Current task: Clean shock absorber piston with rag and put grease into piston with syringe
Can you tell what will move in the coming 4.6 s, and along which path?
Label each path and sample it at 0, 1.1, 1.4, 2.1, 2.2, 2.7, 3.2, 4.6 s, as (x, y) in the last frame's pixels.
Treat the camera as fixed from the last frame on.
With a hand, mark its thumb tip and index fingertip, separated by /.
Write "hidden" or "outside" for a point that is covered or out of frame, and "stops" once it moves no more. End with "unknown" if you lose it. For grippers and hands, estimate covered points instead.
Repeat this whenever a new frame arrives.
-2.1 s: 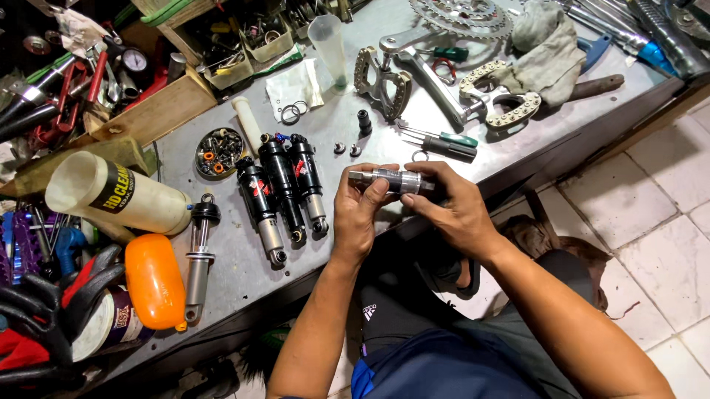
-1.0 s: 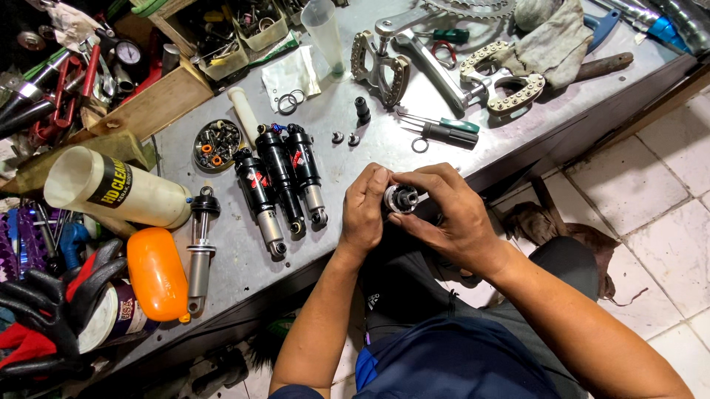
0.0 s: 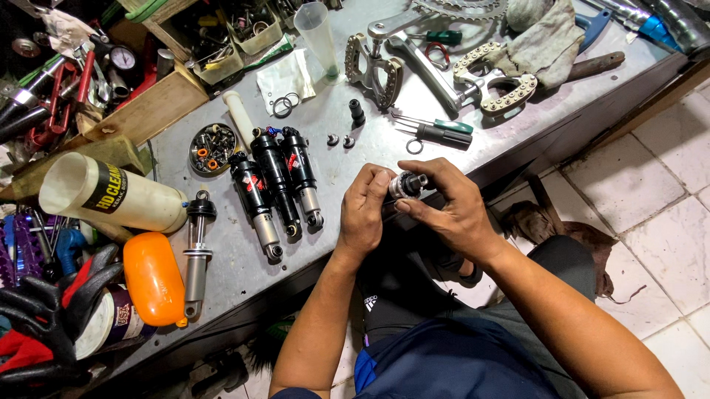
cylindrical metal piston cartridge: (404, 186) (392, 213) (388, 218) (384, 215) (390, 198) (392, 172) (396, 179) (409, 182)
grey cloth rag: (544, 40) (544, 40) (544, 40) (544, 40) (544, 40) (534, 21) (533, 25) hidden
left hand: (383, 170)/(398, 182) (373, 171)/(391, 197) (367, 171)/(388, 201) (361, 170)/(384, 197) (365, 171)/(390, 190) (404, 184)/(396, 165) (411, 192)/(404, 171) (419, 194)/(412, 174)
right hand: (398, 200)/(403, 159) (385, 228)/(388, 189) (378, 231)/(382, 193) (375, 229)/(376, 193) (381, 214)/(385, 175) (521, 58)/(536, 55) (546, 69)/(538, 51) outside

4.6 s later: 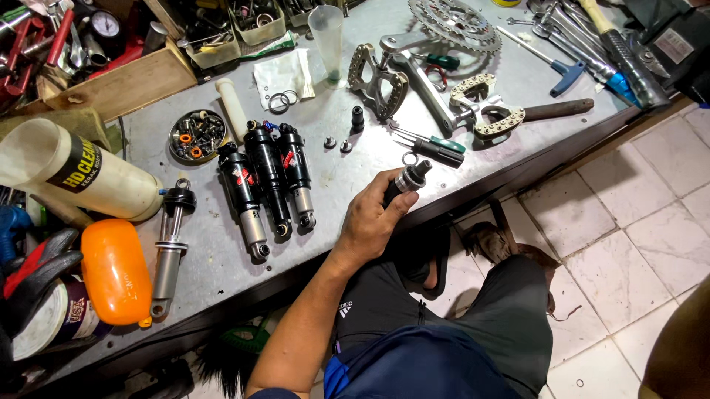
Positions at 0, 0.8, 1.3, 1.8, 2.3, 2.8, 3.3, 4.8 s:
cylindrical metal piston cartridge: (405, 183) (436, 239) (427, 250) (433, 243) (434, 238) (439, 244) (418, 233) (406, 238)
grey cloth rag: hidden (468, 268) (458, 259) (480, 255) (467, 270) (467, 279) (470, 266) (534, 252)
left hand: (414, 194)/(407, 176) (437, 251)/(434, 225) (437, 256)/(435, 239) (435, 253)/(434, 235) (441, 253)/(431, 221) (448, 256)/(436, 232) (431, 250)/(419, 222) (400, 236)/(413, 230)
right hand: (692, 95)/(664, 82) (452, 234)/(449, 225) (445, 241)/(440, 228) (479, 239)/(475, 226) (456, 240)/(457, 233) (460, 243)/(462, 242) (476, 229)/(472, 223) (573, 203)/(549, 203)

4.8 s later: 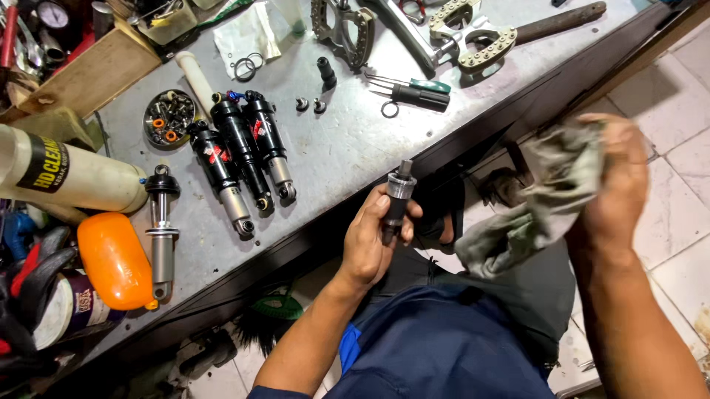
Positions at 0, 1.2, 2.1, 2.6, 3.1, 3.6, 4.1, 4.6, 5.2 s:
cylindrical metal piston cartridge: (397, 201) (410, 210) (397, 151) (396, 157) (392, 160) (381, 163) (369, 160) stops
grey cloth rag: (538, 199) (440, 258) (423, 204) (409, 207) (426, 185) (402, 194) (414, 202) (418, 159) (418, 156)
left hand: (390, 199)/(406, 190) (397, 201)/(403, 173) (391, 143)/(387, 115) (392, 135)/(403, 120) (390, 134)/(401, 123) (369, 126)/(385, 140) (353, 125)/(385, 125) stops
right hand: (584, 137)/(557, 141) (425, 225)/(427, 218) (409, 174)/(415, 165) (392, 185)/(406, 173) (438, 149)/(428, 143) (384, 173)/(375, 157) (409, 173)/(400, 156) (425, 147)/(418, 135) (422, 155)/(421, 137)

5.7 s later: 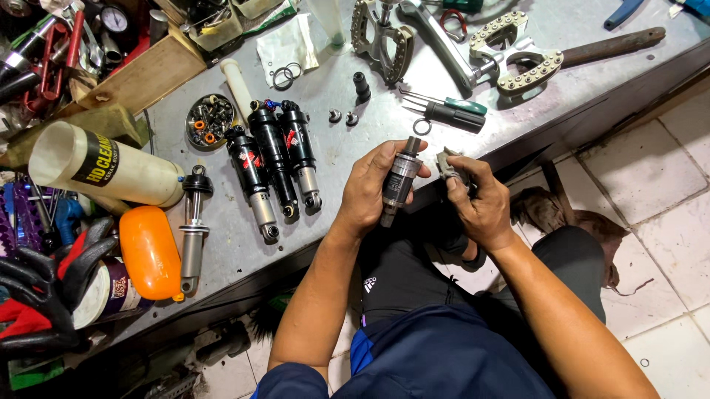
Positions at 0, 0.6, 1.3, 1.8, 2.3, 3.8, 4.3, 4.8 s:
cylindrical metal piston cartridge: (401, 181) (401, 180) (402, 169) (379, 168) (403, 196) (424, 165) (377, 149) (394, 164)
grey cloth rag: (448, 177) (449, 177) (449, 192) (412, 203) (437, 238) (450, 192) (455, 178) (454, 173)
left hand: (390, 146)/(422, 144) (391, 146)/(422, 144) (397, 154)/(407, 141) (360, 142)/(391, 144) (379, 179)/(402, 169) (432, 180)/(434, 152) (401, 158)/(397, 140) (417, 168)/(398, 150)
right hand: (450, 178)/(452, 158) (452, 178)/(453, 158) (452, 171)/(448, 157) (410, 186)/(412, 173) (418, 224)/(419, 211) (445, 168)/(430, 153) (458, 178)/(454, 161) (462, 164)/(456, 153)

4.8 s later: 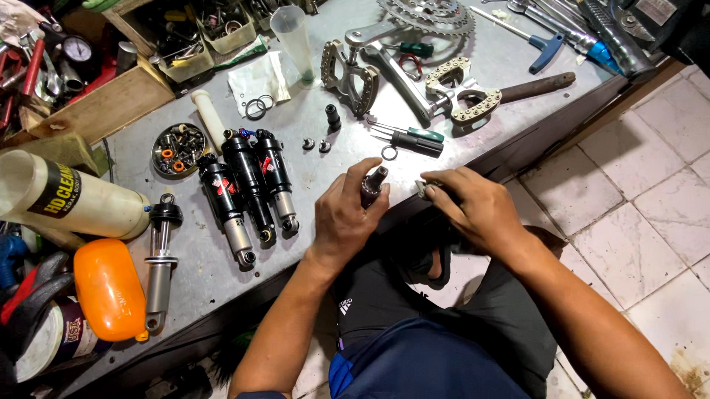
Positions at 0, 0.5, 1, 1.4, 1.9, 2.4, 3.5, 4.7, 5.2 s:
cylindrical metal piston cartridge: (372, 187) (369, 180) (367, 173) (365, 168) (380, 194) (369, 187) hidden hidden hidden
grey cloth rag: (425, 194) (422, 186) (420, 178) (418, 172) (413, 222) (398, 225) (450, 222) (546, 57) (546, 57)
left hand: (393, 190)/(374, 174) (378, 176)/(382, 150) (381, 174)/(383, 153) (380, 169)/(371, 152) (387, 197)/(379, 177) (383, 198)/(379, 178) (418, 240)/(419, 214) unknown
right hand: (432, 185)/(425, 176) (409, 172)/(400, 160) (410, 171)/(402, 156) (416, 166)/(417, 153) (398, 183)/(391, 172) (386, 206)/(386, 191) (454, 246)/(453, 216) unknown

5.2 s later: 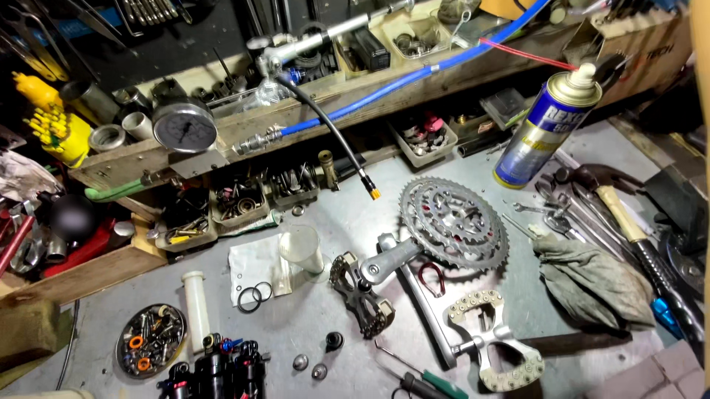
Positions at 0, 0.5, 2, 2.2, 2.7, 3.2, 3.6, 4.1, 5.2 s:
grease syringe: hidden (602, 189) outside outside outside outside outside outside outside

